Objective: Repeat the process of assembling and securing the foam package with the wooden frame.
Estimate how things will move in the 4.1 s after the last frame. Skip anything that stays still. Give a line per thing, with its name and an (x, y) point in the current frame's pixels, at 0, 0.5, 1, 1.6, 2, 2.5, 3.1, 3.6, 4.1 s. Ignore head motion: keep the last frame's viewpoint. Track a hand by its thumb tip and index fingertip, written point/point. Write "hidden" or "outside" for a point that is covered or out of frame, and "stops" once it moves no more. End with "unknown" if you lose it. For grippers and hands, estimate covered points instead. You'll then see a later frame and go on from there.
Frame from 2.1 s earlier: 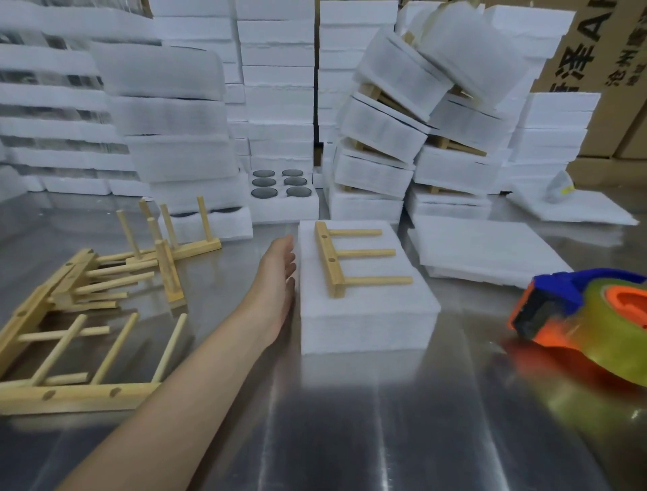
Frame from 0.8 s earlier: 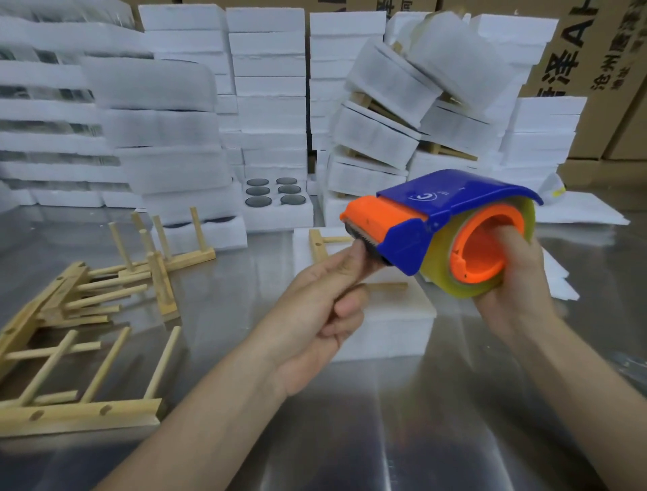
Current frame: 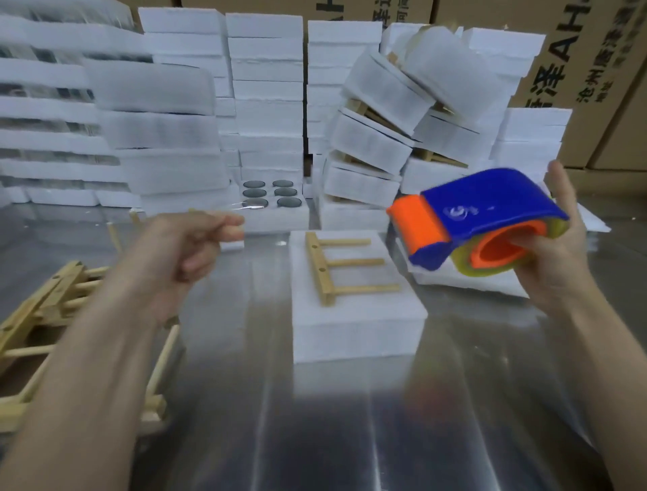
blue and orange tape dispenser: (480, 221) (450, 229) (450, 240) (445, 242) (458, 239) (513, 250) (509, 250) (467, 262) (456, 266)
left hand: (218, 217)/(238, 223) (237, 227)/(249, 250) (279, 281)/(278, 306) (315, 232)/(324, 217) (369, 247)/(351, 227) (373, 255)/(351, 231) (414, 245)/(404, 262) (365, 267)/(356, 274) (381, 278)/(376, 287)
right hand: (495, 232)/(544, 166) (468, 238)/(494, 187) (470, 253)/(490, 202) (469, 255)/(492, 204) (491, 248)/(516, 182) (549, 256)/(568, 201) (549, 261)/(554, 221) (510, 269)/(503, 228) (503, 270)/(488, 228)

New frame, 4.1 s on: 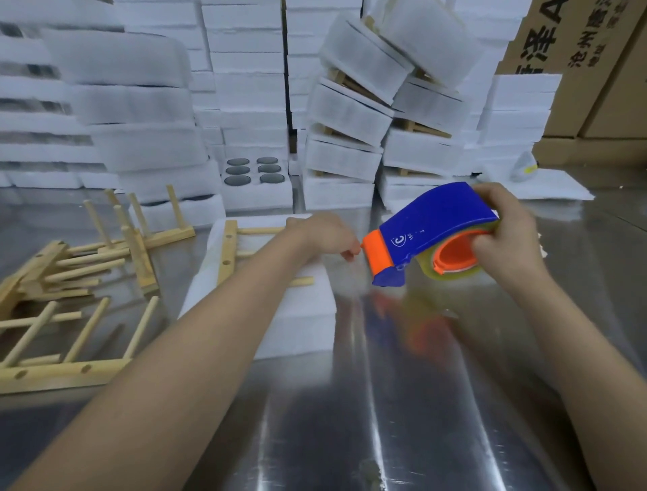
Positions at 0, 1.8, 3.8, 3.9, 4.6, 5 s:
blue and orange tape dispenser: (433, 235) (523, 295) (501, 296) stops
left hand: (356, 248)/(352, 257) (323, 261)/(326, 250) unknown
right hand: (473, 235)/(459, 193) (527, 276)/(519, 258) unknown

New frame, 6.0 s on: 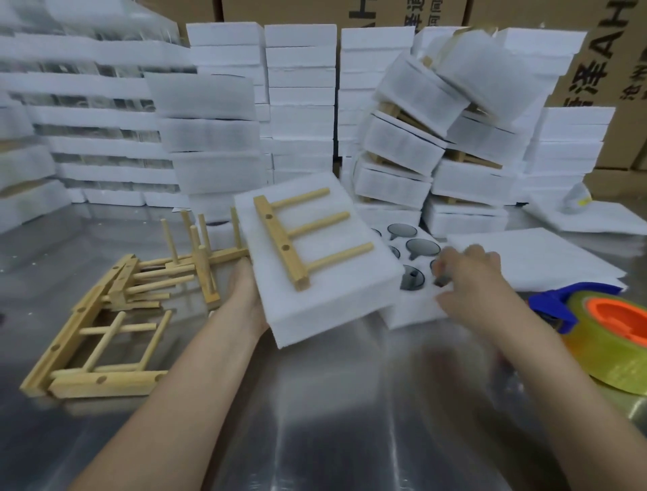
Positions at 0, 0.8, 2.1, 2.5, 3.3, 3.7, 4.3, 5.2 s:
white covered foam package: (315, 258) (316, 279) (314, 252) (312, 247) (312, 211) (322, 211) stops
wooden three-peg frame: (305, 234) (313, 252) (319, 228) (315, 229) (312, 194) (318, 195) stops
foam tray with six glass cups: (412, 271) (423, 267) (435, 267) (435, 267) (435, 267) (435, 267) (408, 275) (385, 282)
thin white foam sheet: (536, 255) (536, 255) (536, 255) (536, 255) (536, 255) (536, 255) (536, 255) (518, 263)
left hand: (260, 258)/(271, 262) (267, 222)/(290, 235) (279, 252)/(298, 255) (283, 250)/(293, 245) (328, 282)/(315, 254) (326, 280)/(311, 256) (338, 261)/(339, 246) (348, 275)/(334, 241)
right hand: (443, 290)/(431, 270) (376, 262)/(365, 254) (344, 267)/(327, 244) (345, 262)/(323, 249) (305, 241)/(311, 198) (320, 242)/(325, 217) (366, 309)/(372, 274) (503, 241)/(508, 243)

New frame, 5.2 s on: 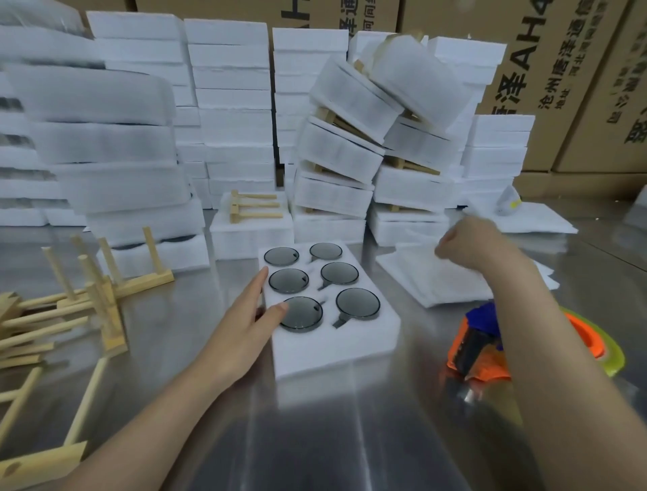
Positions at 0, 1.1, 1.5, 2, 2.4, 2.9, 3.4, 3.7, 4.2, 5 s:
foam tray with six glass cups: (326, 304) (328, 319) (328, 319) (328, 319) (327, 326) (327, 332) (313, 337) stops
thin white foam sheet: (460, 268) (349, 200) (335, 254) (327, 253) (314, 271) (316, 279) stops
wooden three-peg frame: (101, 299) (101, 299) (101, 299) (101, 299) (101, 299) (101, 299) (101, 299) (101, 299) (76, 296) (249, 247)
left hand: (283, 300)/(267, 261) (270, 274)/(267, 253) (244, 285)/(266, 267) (246, 289)/(258, 287) (257, 284)/(273, 282) (285, 284)/(274, 270) (282, 308)/(286, 275) (284, 320)/(287, 275) (163, 318)/(134, 299) (209, 234)/(238, 235)
right hand: (442, 251)/(447, 252) (387, 252)/(421, 206) (399, 274)/(394, 249) (337, 296)/(332, 273) (376, 291)/(355, 291) (360, 289)/(352, 270) (346, 294)/(352, 272) (343, 296)/(350, 279) stops

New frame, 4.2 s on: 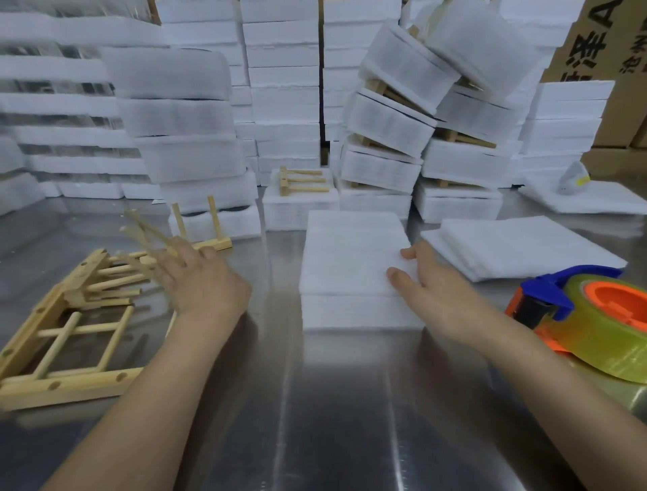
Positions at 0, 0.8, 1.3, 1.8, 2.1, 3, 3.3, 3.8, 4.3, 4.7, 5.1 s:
wooden three-peg frame: (157, 251) (306, 208) (321, 231) (348, 237) stops
left hand: (225, 275)/(201, 258) (271, 195)/(296, 197) (325, 241)/(296, 221) (341, 260)/(344, 236) (335, 262)/(334, 247) (352, 299)/(316, 236) (349, 308)/(315, 238) (351, 307)/(317, 239) unknown
right hand: (391, 263)/(400, 249) (390, 263)/(400, 247) (390, 264)/(401, 248) (389, 264)/(400, 248) (388, 263)/(399, 248) (376, 280)/(395, 242) (378, 292)/(394, 247) (379, 296)/(396, 249) unknown

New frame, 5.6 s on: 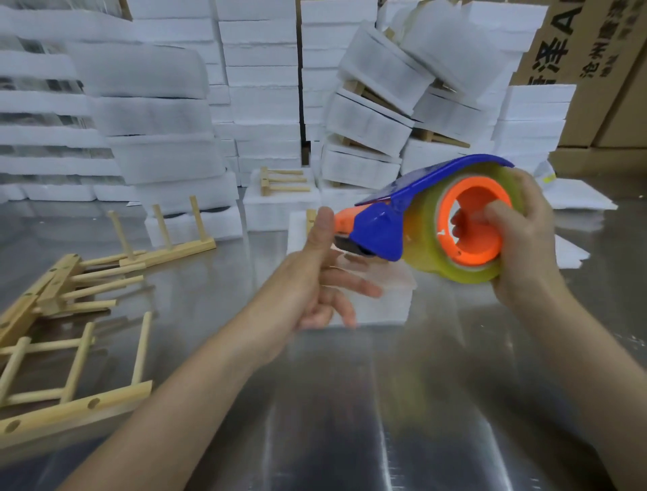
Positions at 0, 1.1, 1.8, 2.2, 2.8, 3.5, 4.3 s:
blue and orange tape dispenser: (435, 218) (518, 195) (457, 193) (448, 221) (446, 227) (464, 222) (512, 231)
left hand: (330, 209)/(367, 268) (231, 204)/(233, 222) (229, 188)/(218, 167) (254, 229)/(248, 223) (281, 270)/(280, 251) (345, 219)/(344, 213) (415, 203)/(410, 215)
right hand: (480, 211)/(479, 171) (532, 204)/(561, 140) (482, 206)/(512, 153) (476, 230)/(494, 178) (473, 243)/(485, 192) (504, 228)/(525, 160) (555, 242)/(553, 187)

